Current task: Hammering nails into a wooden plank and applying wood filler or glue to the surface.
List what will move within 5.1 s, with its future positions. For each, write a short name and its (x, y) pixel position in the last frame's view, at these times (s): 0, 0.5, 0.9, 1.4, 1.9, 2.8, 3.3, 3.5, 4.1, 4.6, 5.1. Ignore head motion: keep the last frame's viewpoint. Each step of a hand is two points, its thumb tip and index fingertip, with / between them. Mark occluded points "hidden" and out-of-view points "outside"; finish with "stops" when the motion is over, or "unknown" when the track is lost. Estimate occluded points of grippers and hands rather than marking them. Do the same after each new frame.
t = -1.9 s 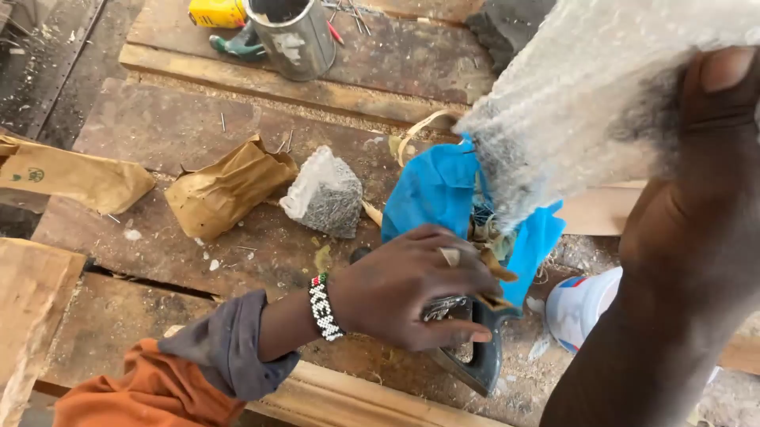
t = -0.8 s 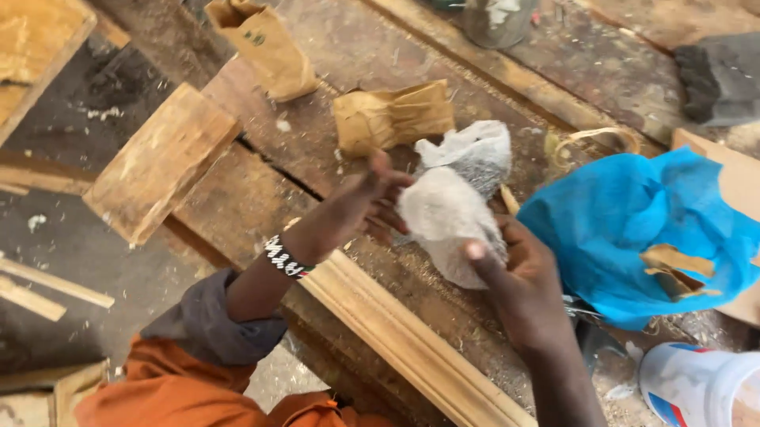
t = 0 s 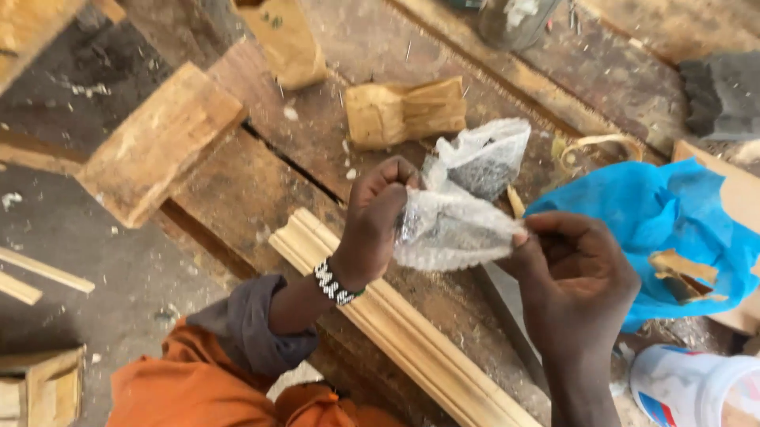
large bubble-wrap bag of nails: (451, 230) (401, 150) stops
blue fabric bag: (653, 237) (653, 237) (674, 260) (652, 276) (639, 278) (659, 285) (643, 279) (633, 276) (648, 285) (655, 288) (658, 298)
torn brown paper packet: (685, 276) (685, 276) (642, 316) (731, 297) (608, 297) (631, 298) (634, 318) stops
left hand: (406, 191)/(413, 195) (332, 108)/(340, 83) (684, 261)/(638, 176) (597, 223)/(573, 237) (581, 203)/(570, 221) (602, 220)/(598, 231) (577, 283)/(575, 278) (588, 275)/(590, 269) (557, 268)/(568, 253) (563, 249)/(570, 240) (580, 231)/(585, 225)
right hand: (515, 230)/(529, 220) (637, 327)/(717, 285) (598, 368)/(591, 348) (701, 298)/(697, 282) (608, 333)/(599, 306) (606, 307)/(603, 329) (586, 255)/(597, 242) (566, 241)/(581, 231) (597, 256)/(626, 264) (621, 261)/(660, 288) (651, 279)/(657, 296)

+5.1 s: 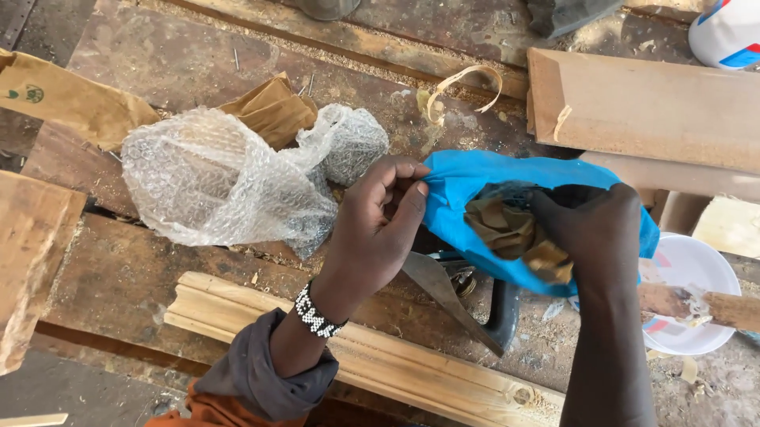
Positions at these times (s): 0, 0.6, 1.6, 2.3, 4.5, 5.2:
handful of nails: hidden (568, 185) (425, 413) outside hidden outside
long moulded wooden plank: (374, 356) (374, 356) (374, 356) (374, 356) (699, 387) outside
left hand: (424, 186)/(433, 175) (431, 209)/(441, 195) (405, 336)/(416, 353) outside outside/(710, 421) outside
right hand: (533, 193)/(545, 206) (589, 203)/(597, 194) outside outside outside outside

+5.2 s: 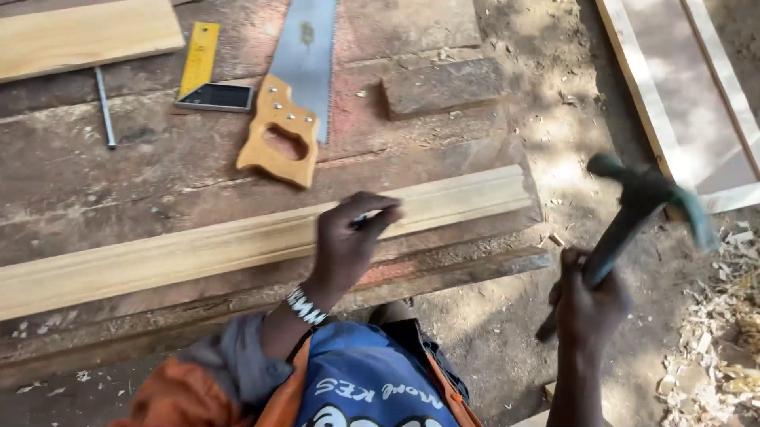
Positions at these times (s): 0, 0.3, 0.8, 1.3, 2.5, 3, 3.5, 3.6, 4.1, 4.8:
handful of nails: (360, 222) (479, 195) (498, 181) (492, 177) (460, 166) (439, 163) (506, 227) (506, 230) (526, 271) (450, 226)
green claw hammer: (623, 225) (600, 289) (703, 201) (659, 180) (645, 144) (726, 122) (549, 175) (532, 190) (542, 227) (600, 232)
steel nail: hidden (510, 193) (518, 179) (508, 169) (505, 175) stops
steel nail: hidden hidden hidden hidden hidden hidden (529, 240) (529, 246) (541, 273) (487, 218)
left hand: (397, 214)/(397, 208) (507, 190)/(514, 183) (520, 167)/(517, 163) (501, 170)/(509, 162) (476, 156)/(490, 144) (460, 148)/(454, 148) (481, 185)/(490, 215) (491, 195)/(498, 225) (526, 249)/(533, 255) (477, 218)/(485, 214)
right hand: (566, 252)/(567, 253) (579, 320)/(571, 330) (687, 265)/(675, 233) (669, 246)/(663, 201) (686, 221)/(668, 172) (708, 200)/(697, 174) (531, 240)/(537, 236) (531, 251)/(534, 248) (551, 278)/(562, 287) (609, 275)/(596, 278)

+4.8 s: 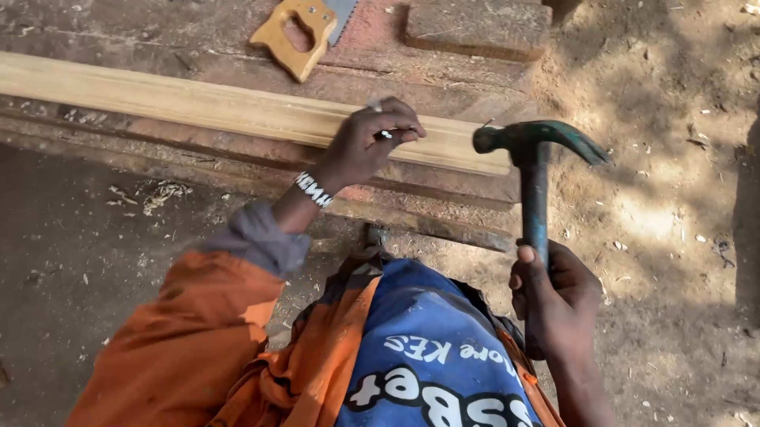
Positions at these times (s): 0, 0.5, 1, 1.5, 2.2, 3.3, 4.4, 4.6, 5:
handful of nails: (385, 135) (399, 148) (402, 151) (406, 155) (366, 108) (381, 209) (252, 84) (250, 82) (266, 91)
green claw hammer: (534, 196) (541, 197) (559, 178) (502, 181) (516, 164) (427, 203) (316, 105) (310, 101) (298, 84)
steel nail: (419, 136) (427, 148) (433, 149) (436, 151) (430, 148) stops
steel nail: hidden hidden hidden hidden hidden (402, 236) (264, 83) (261, 78) (276, 79)
left hand: (417, 138)/(425, 136) (407, 150)/(431, 141) (408, 155)/(431, 137) (410, 156)/(436, 145) (386, 105)/(378, 97) (404, 203)/(400, 186) (265, 84)/(273, 82) (264, 79)/(271, 75) (271, 93)/(281, 81)
right hand: (524, 246)/(516, 249) (521, 256)/(518, 262) (537, 242)/(531, 253) (504, 249)/(527, 201) (518, 250)/(539, 190) (403, 249)/(419, 263) (288, 160)/(320, 136) (286, 160)/(329, 127) (290, 142)/(325, 99)

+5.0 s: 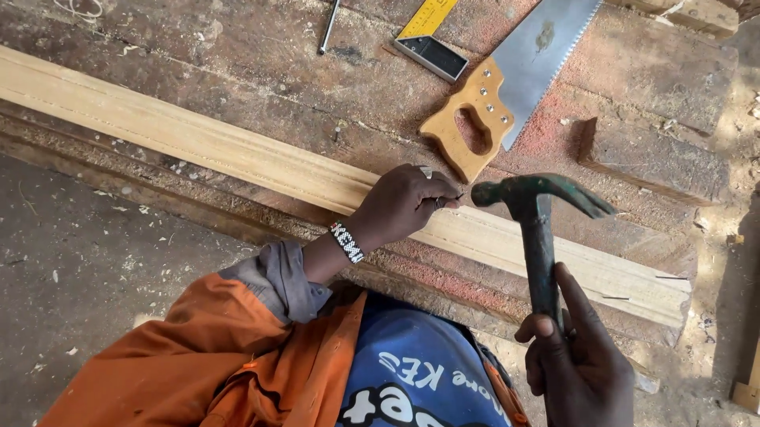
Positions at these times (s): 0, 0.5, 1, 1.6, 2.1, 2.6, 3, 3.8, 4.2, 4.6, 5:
handful of nails: (435, 202) (404, 169) (385, 221) (396, 282) (407, 354) (324, 212) (347, 214) (345, 216) (332, 210) (285, 164) (296, 250)
green claw hammer: (538, 247) (662, 231) (522, 250) (431, 264) (459, 315) (478, 333) (443, 305) (407, 274) (419, 275) (412, 256) (381, 269)
steel nail: hidden hidden hidden hidden (437, 354) (365, 216) (363, 218) (370, 216) (363, 221) stops
left hand: (438, 203)/(458, 198) (418, 172)/(437, 166) (396, 211)/(406, 198) (418, 292)/(417, 282) (437, 360)/(440, 353) (362, 218)/(371, 217) (352, 212)/(369, 218) (352, 215)/(367, 215) (341, 202)/(361, 206) (316, 171)/(307, 165) (302, 249)/(310, 217)
right hand: (540, 322)/(570, 271) (619, 341)/(678, 271) (457, 287)/(462, 292) (415, 320)/(426, 336) (434, 364)/(438, 378) (453, 376)/(450, 406) (414, 359)/(407, 353) (394, 349)/(432, 302) (407, 357)/(444, 312) (411, 333)/(444, 292) (333, 309)/(343, 307)

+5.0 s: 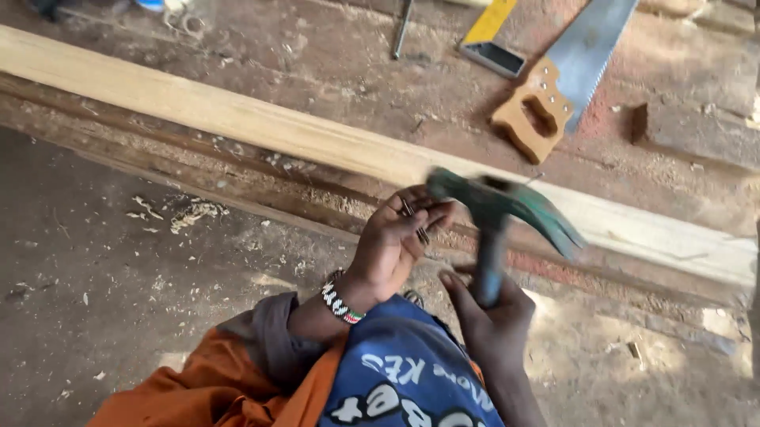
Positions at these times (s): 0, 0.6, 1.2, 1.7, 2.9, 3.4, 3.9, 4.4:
handful of nails: (414, 222) (349, 236) (335, 210) (277, 96) (300, 117) (257, 74) (240, 102) (234, 152)
green claw hammer: (492, 237) (391, 220) (388, 176) (402, 146) (362, 117) (460, 94) (352, 120) (291, 109)
steel nail: hidden (366, 259) (366, 215) (306, 96) (321, 115) (313, 120) stops
left hand: (424, 219)/(424, 193) (369, 237)/(364, 228) (364, 204)/(370, 208) (303, 101)/(315, 107) (302, 113)/(318, 115) (274, 79)/(279, 73) (241, 87)/(247, 75) (253, 150)/(267, 153)
right hand: (447, 278)/(454, 276) (366, 258)/(373, 266) (368, 219)/(379, 235) (386, 201)/(393, 188) (351, 180)/(386, 147) (437, 160)/(414, 202) (302, 172)/(309, 181) (265, 163)/(271, 176)

